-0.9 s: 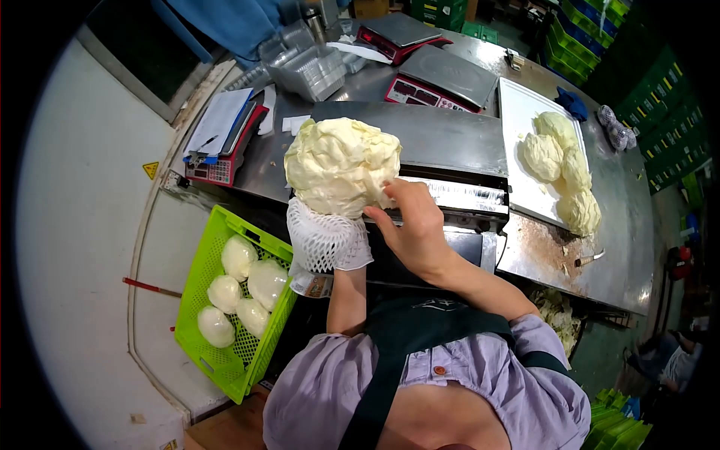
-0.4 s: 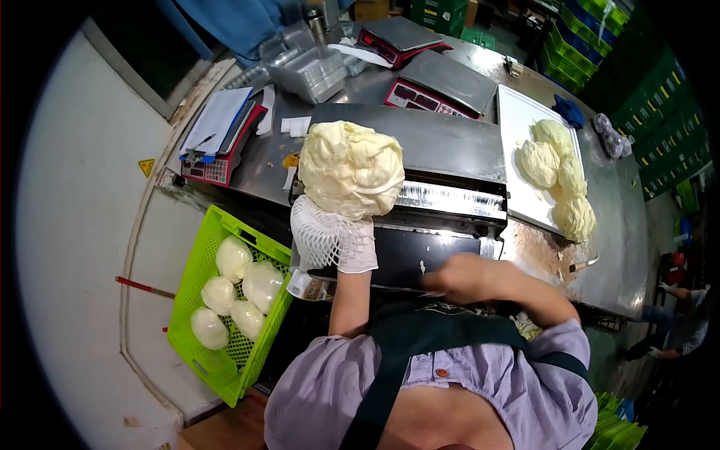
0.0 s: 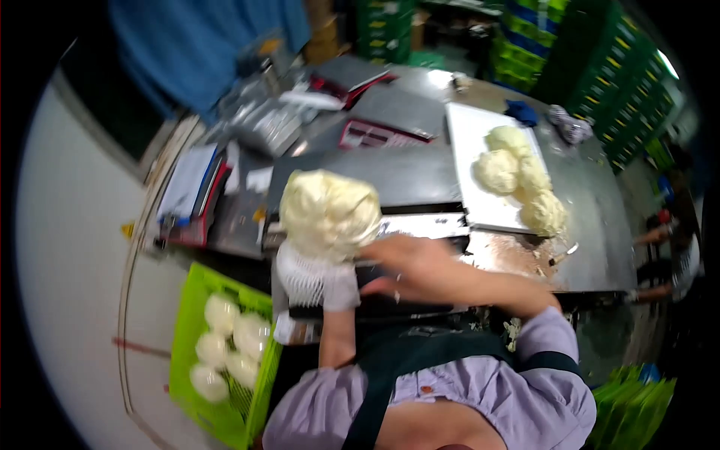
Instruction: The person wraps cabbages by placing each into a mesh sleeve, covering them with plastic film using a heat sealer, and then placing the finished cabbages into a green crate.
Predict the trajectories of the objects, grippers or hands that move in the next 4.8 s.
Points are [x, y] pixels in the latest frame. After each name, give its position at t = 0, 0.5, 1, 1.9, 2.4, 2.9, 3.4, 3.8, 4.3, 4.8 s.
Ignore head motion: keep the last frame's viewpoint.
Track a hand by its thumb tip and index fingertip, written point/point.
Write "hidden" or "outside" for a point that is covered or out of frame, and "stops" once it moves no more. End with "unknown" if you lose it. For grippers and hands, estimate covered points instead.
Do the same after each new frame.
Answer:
pale cabbage: [330, 214] [319, 217] [338, 270] [364, 317] [371, 311] [346, 249] [359, 167] [367, 169] stops
white foam mesh sleeve: [302, 276] [308, 297] [341, 320] [380, 300] [381, 309] [351, 267] [353, 170] [359, 170] stops
clear plastic film sheet: hidden hidden hidden hidden hidden hidden hidden hidden [366, 227] [389, 125]
left hand: [302, 238]/[310, 219] [294, 252]/[306, 234] [314, 267]/[333, 254] [341, 291]/[365, 288] [336, 298]/[356, 287] [307, 266]/[318, 248] [315, 158]/[327, 154] [317, 157]/[319, 155] [315, 231]/[318, 226] [281, 129]/[284, 126]
right hand: [375, 293]/[367, 256] [322, 266]/[320, 254] [393, 326]/[392, 317] [396, 257]/[388, 265] [403, 283]/[393, 292] [381, 288]/[377, 282] [386, 163]/[380, 166] [393, 168]/[400, 179] [424, 228]/[418, 225] [464, 113]/[456, 104]

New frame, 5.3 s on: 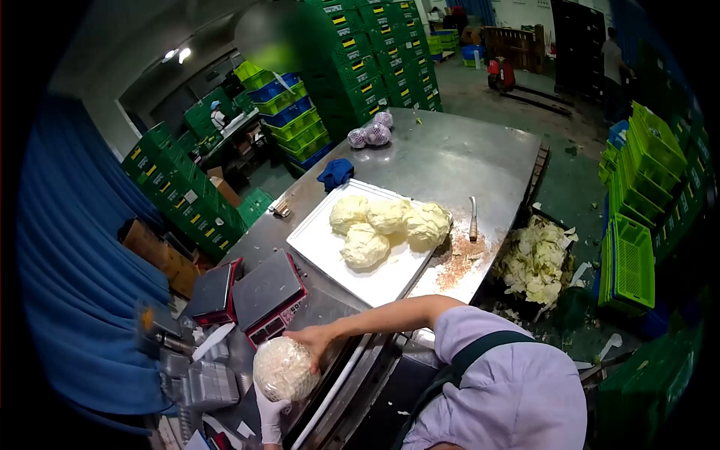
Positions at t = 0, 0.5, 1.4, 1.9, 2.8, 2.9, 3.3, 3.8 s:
pale cabbage: [285, 368] [330, 417] outside [398, 439] [494, 421] [497, 419] outside outside
white foam mesh sleeve: [285, 370] [329, 419] outside [401, 439] [496, 419] [499, 417] [493, 449] outside
clear plastic film sheet: [289, 371] [332, 414] [382, 445] [393, 431] [490, 427] [494, 424] outside outside
left hand: [290, 400]/[261, 368] [319, 440]/[301, 419] outside outside [471, 423]/[468, 409] [474, 426]/[468, 414] outside outside
right hand: [316, 373]/[279, 334] [366, 417]/[323, 379] [422, 425]/[436, 414] [407, 391]/[413, 390] outside outside outside/[497, 449] outside

